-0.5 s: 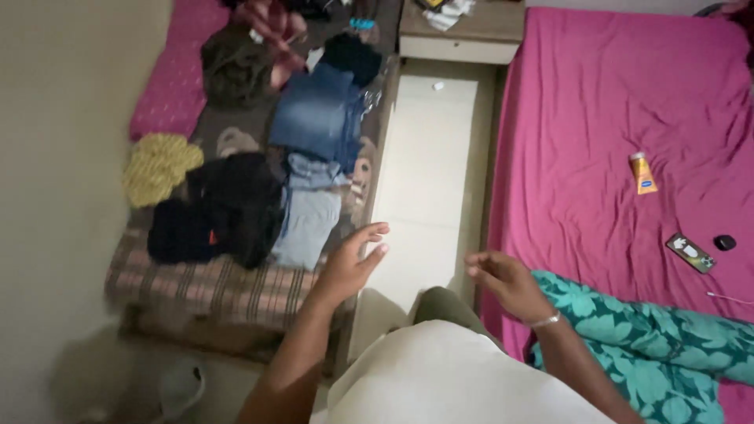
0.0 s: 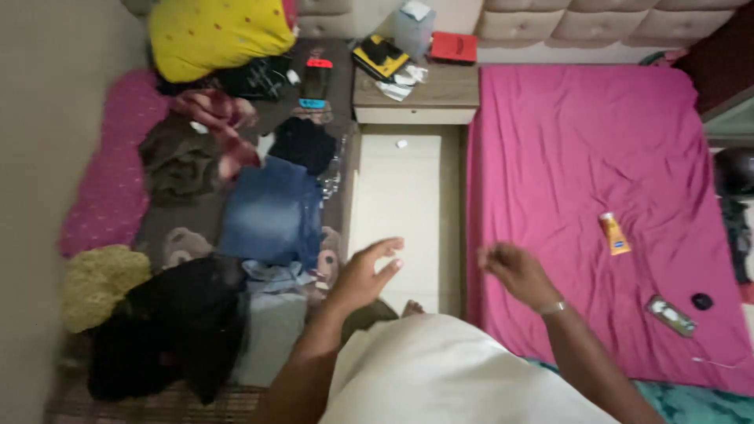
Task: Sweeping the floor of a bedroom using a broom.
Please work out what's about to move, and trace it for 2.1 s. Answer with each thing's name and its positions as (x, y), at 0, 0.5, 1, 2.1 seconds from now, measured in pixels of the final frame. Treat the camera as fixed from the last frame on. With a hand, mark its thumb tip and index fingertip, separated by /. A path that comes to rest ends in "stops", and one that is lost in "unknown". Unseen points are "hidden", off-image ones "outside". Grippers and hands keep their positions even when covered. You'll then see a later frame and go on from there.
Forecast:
left hand: (404, 266)/(405, 246) (415, 109)/(418, 99) (449, 31)/(452, 21) (460, 30)/(458, 34)
right hand: (486, 262)/(481, 257) (472, 130)/(467, 127) (491, 55)/(488, 60) (479, 30)/(479, 37)

